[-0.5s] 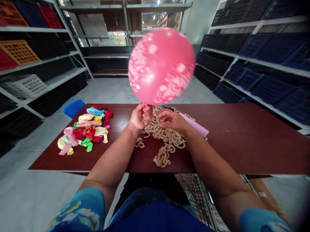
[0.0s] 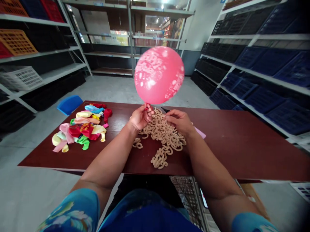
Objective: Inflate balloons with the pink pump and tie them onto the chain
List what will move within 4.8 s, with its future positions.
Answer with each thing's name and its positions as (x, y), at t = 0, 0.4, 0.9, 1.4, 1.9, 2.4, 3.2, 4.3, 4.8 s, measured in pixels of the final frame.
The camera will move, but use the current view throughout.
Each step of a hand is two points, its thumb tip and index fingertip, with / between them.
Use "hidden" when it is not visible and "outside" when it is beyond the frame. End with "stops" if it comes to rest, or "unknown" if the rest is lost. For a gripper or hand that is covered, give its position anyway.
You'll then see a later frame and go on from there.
pink Happy Birthday balloon: (159, 75) (156, 82) (130, 83) (129, 85) (132, 84) (162, 89) (163, 87) (164, 87) (142, 87)
beige cord piece: hidden hidden hidden (152, 122) (162, 116) (166, 115) (159, 117) (155, 111) (152, 109)
left hand: (147, 103)/(149, 107) (157, 107)/(159, 110) (141, 99)/(143, 103) (138, 100)/(141, 103) (138, 100)/(140, 103) (152, 106)/(154, 110) (159, 112)/(160, 116) (153, 112)/(153, 114) (150, 107)/(146, 109)
right hand: (167, 117)/(166, 116) (164, 117)/(162, 116) (148, 129)/(144, 129) (150, 124)/(147, 124) (167, 111)/(164, 111) (179, 111)/(175, 109) (160, 120)/(159, 119) (153, 109)/(153, 107) (158, 107)/(157, 116)

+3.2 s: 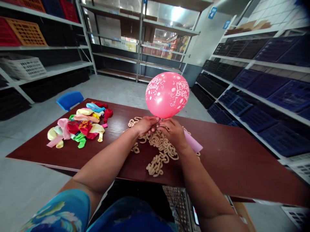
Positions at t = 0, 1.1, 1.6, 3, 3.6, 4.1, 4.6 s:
pink Happy Birthday balloon: (167, 95) (167, 96) (147, 93) (161, 102) (162, 99) (160, 99) (159, 92)
beige cord piece: (160, 124) (156, 118) (154, 115) (154, 119) (157, 120) stops
left hand: (160, 119)/(161, 123) (154, 118)/(154, 120) (152, 113)/(148, 114) (153, 116)/(154, 122) (156, 119)/(157, 123) (159, 118)/(159, 124) (156, 118)/(157, 121)
right hand: (160, 127)/(160, 125) (155, 115)/(156, 114) (160, 114)/(158, 122) (156, 121)/(154, 120) (158, 120)/(160, 120) (159, 118)/(163, 121) (159, 121)/(159, 121)

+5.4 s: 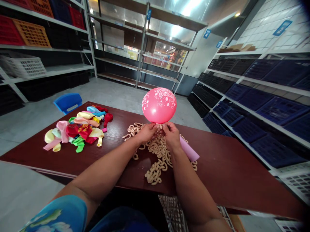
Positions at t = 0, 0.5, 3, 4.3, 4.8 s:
pink Happy Birthday balloon: (159, 106) (153, 112) hidden hidden hidden
pale yellow balloon: (85, 114) (85, 114) (85, 113) (151, 130) (126, 118)
beige cord piece: (161, 127) (166, 132) hidden hidden hidden
left hand: (161, 126)/(159, 130) (168, 135)/(164, 140) (93, 110)/(92, 110) (149, 120)/(162, 133) (137, 116)/(137, 113)
right hand: (164, 124)/(164, 126) (171, 123)/(170, 126) (154, 130)/(153, 128) (156, 132)/(154, 131) (170, 124)/(170, 122)

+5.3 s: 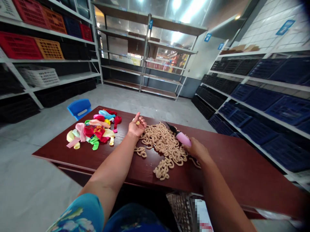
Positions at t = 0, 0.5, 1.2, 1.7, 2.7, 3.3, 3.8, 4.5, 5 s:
pink hand pump with black nozzle: (183, 139) (161, 133) (162, 132) (160, 132) (166, 130) (163, 130) (170, 129) (167, 128) (162, 129)
pale yellow balloon: (137, 122) (132, 121) (130, 122) (131, 124) (117, 109) (121, 114) (107, 113) (107, 110) (118, 114)
left hand: (139, 116)/(139, 113) (131, 115)/(131, 113) (137, 115)/(137, 114) (140, 117)/(140, 117) (126, 111)/(130, 110) (135, 113)/(141, 114) (122, 109)/(127, 109) (124, 108)/(129, 109) (135, 111)/(140, 113)
right hand: (183, 145)/(189, 141) (163, 139)/(164, 129) (164, 140)/(164, 131) (162, 139)/(164, 129) (172, 138)/(173, 130) (166, 137)/(169, 131) (177, 135)/(178, 130) (175, 133)/(176, 130) (168, 134)/(171, 131)

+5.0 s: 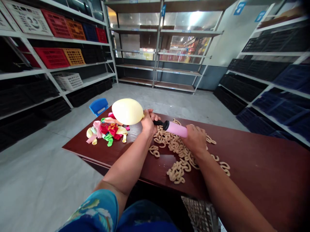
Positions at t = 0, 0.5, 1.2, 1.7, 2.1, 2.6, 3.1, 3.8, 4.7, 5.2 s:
pink hand pump with black nozzle: (175, 128) (187, 128) (186, 128) (178, 129) (184, 128) (175, 128) (187, 129) (181, 128) (179, 129) (174, 128)
pale yellow balloon: (128, 111) (115, 110) (115, 108) (125, 110) (114, 107) (122, 106) (112, 105) (112, 106) (109, 106) (117, 108)
left hand: (145, 108)/(151, 110) (132, 107)/(138, 107) (135, 106)/(139, 108) (146, 110)/(151, 112) (136, 107)/(140, 108) (147, 109)/(145, 106) (139, 111)/(137, 111) (141, 110)/(139, 113) (140, 110)/(138, 113) (147, 113)/(144, 116)
right hand: (183, 133)/(186, 130) (197, 130)/(199, 128) (195, 130)/(196, 127) (186, 132)/(188, 129) (193, 130)/(194, 128) (183, 133)/(186, 130) (196, 130)/(197, 130) (190, 132)/(191, 128) (191, 131)/(192, 128) (185, 133)/(187, 130)

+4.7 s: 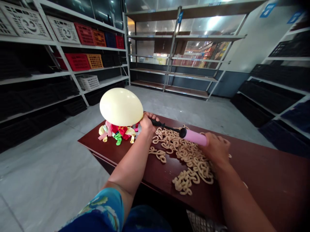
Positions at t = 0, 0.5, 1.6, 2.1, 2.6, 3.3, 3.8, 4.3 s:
pink hand pump with black nozzle: (191, 136) (185, 135) (185, 136) (192, 138) (188, 138) (219, 150) (236, 164) (236, 164)
pale yellow balloon: (122, 107) (129, 109) (133, 105) (125, 107) (132, 107) (147, 101) (189, 107) (227, 125)
left hand: (150, 113)/(148, 116) (157, 117)/(154, 119) (158, 118)/(155, 120) (154, 117)/(151, 119) (162, 120)/(159, 122) (168, 124)/(165, 125) (185, 140)/(181, 139) (195, 157)/(192, 155)
right hand: (203, 140)/(204, 137) (196, 141)/(198, 138) (194, 143)/(197, 138) (204, 145)/(204, 138) (186, 144)/(190, 129) (201, 143)/(210, 137) (190, 139)/(190, 133) (188, 142)/(182, 137)

